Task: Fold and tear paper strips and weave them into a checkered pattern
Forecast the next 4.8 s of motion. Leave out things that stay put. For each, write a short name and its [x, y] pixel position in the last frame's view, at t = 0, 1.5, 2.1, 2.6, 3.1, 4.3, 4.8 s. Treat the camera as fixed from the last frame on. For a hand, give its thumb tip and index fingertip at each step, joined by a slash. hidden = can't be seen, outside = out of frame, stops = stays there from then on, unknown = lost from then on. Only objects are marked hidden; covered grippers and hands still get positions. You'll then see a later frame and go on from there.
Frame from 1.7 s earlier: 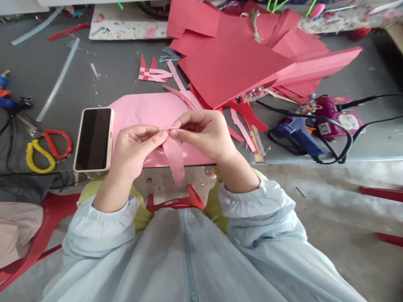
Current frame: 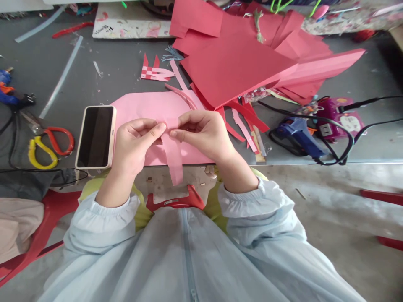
pink paper strip: [173, 155] [172, 158] [164, 160] [161, 168] [160, 167] [161, 170] [163, 171]
left hand: [166, 123]/[160, 128] [168, 126]/[162, 130] [163, 140]/[156, 137] [160, 141]/[152, 144] [160, 144]/[153, 146] [164, 145]/[155, 146] [161, 139]/[158, 145]
right hand: [163, 136]/[173, 132] [163, 133]/[171, 132] [156, 141]/[164, 136] [154, 142]/[162, 138] [156, 145]/[162, 141] [158, 143]/[167, 142] [158, 144]/[169, 143]

